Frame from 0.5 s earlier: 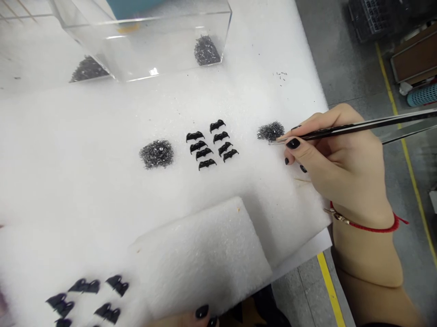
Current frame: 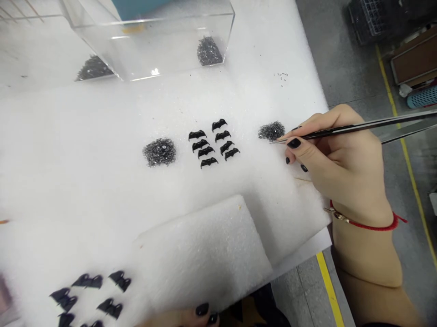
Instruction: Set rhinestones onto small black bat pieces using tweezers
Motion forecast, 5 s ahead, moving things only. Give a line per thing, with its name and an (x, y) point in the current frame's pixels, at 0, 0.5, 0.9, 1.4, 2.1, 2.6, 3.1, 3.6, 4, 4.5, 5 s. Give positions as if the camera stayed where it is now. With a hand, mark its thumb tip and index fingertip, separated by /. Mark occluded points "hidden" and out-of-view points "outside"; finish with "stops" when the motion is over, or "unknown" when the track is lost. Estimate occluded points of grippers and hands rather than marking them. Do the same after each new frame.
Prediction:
long metal tweezers: (362, 126) (311, 205) (238, 210) (234, 211) (235, 206) (237, 209) hidden outside outside outside (232, 324)
small black bat piece: hidden (194, 323) (200, 322) (201, 325) outside outside outside outside outside outside outside
right hand: (286, 140)/(294, 137) (259, 224)/(276, 229) (181, 245)/(182, 255) (189, 240)/(183, 253) (190, 235)/(190, 240) (186, 237)/(185, 248) unknown

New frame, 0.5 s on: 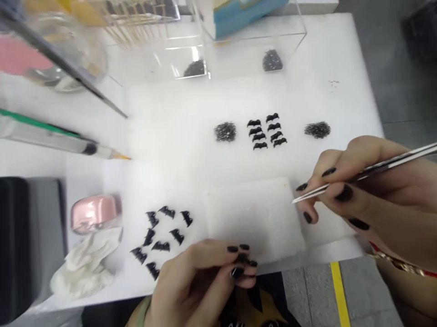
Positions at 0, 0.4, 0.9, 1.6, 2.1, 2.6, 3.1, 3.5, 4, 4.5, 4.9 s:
long metal tweezers: (372, 171) (304, 169) (296, 174) (297, 171) (300, 172) (295, 243) (293, 269) (295, 270) (295, 267) (294, 245) (291, 242)
small black bat piece: (242, 260) (246, 262) (247, 265) (241, 265) (238, 263) (230, 264) (225, 262) (227, 260) (228, 259) (233, 259) (233, 259)
left hand: (232, 263)/(242, 260) (234, 270)/(245, 264) (233, 272)/(248, 263) (235, 275)/(239, 262) (232, 270)/(236, 262) (222, 272)/(223, 266) (228, 268)/(216, 246) (227, 266)/(216, 237) (226, 267)/(220, 237) (230, 268)/(223, 239) (229, 269)/(221, 242)
right hand: (313, 191)/(335, 189) (241, 199)/(248, 201) (244, 199)/(245, 203) (246, 194)/(247, 197) (243, 196)/(247, 199) unknown

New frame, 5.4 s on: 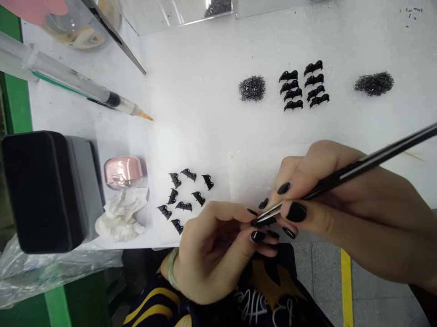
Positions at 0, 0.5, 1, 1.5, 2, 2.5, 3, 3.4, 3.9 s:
long metal tweezers: (347, 174) (363, 166) (363, 164) (362, 166) (364, 163) (363, 163) (368, 156) (369, 154) hidden
left hand: (260, 234)/(262, 218) (257, 226)/(261, 221) (254, 227)/(261, 227) (265, 229)/(262, 227) (262, 224)/(256, 228) (261, 224)/(256, 228) (265, 225)/(257, 229) (262, 223)/(257, 228) (253, 226)/(255, 228)
right hand: (271, 214)/(298, 203) (276, 207)/(294, 205) (277, 209)/(294, 204) (275, 207)/(290, 206) (277, 208)/(289, 204) (277, 209)/(300, 209) (274, 208)/(289, 201) (277, 207)/(293, 201) unknown

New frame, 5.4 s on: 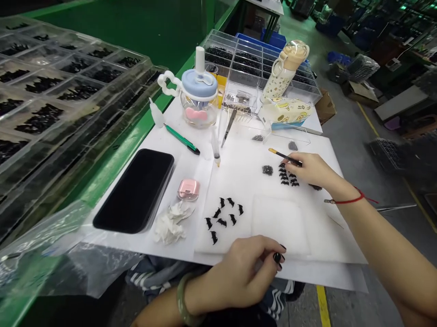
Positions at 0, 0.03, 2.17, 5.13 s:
long metal tweezers: (294, 161) (294, 161) (321, 167) (297, 174)
right hand: (281, 163)/(287, 165) (282, 163)/(287, 164) (292, 175)/(278, 183) (282, 179)/(286, 171)

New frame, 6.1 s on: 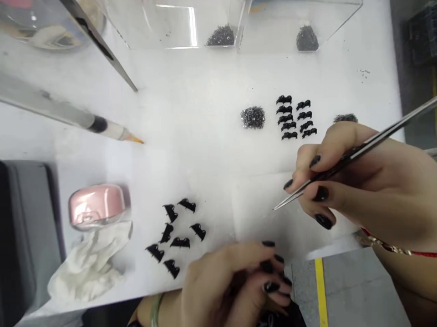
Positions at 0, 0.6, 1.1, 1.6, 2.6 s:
long metal tweezers: (358, 153) (349, 209) (356, 195) (354, 192) (358, 197)
right hand: (299, 187)/(326, 180) (296, 240)/(332, 242) (285, 227)/(314, 232) (281, 225)/(316, 229) (299, 235)/(343, 246)

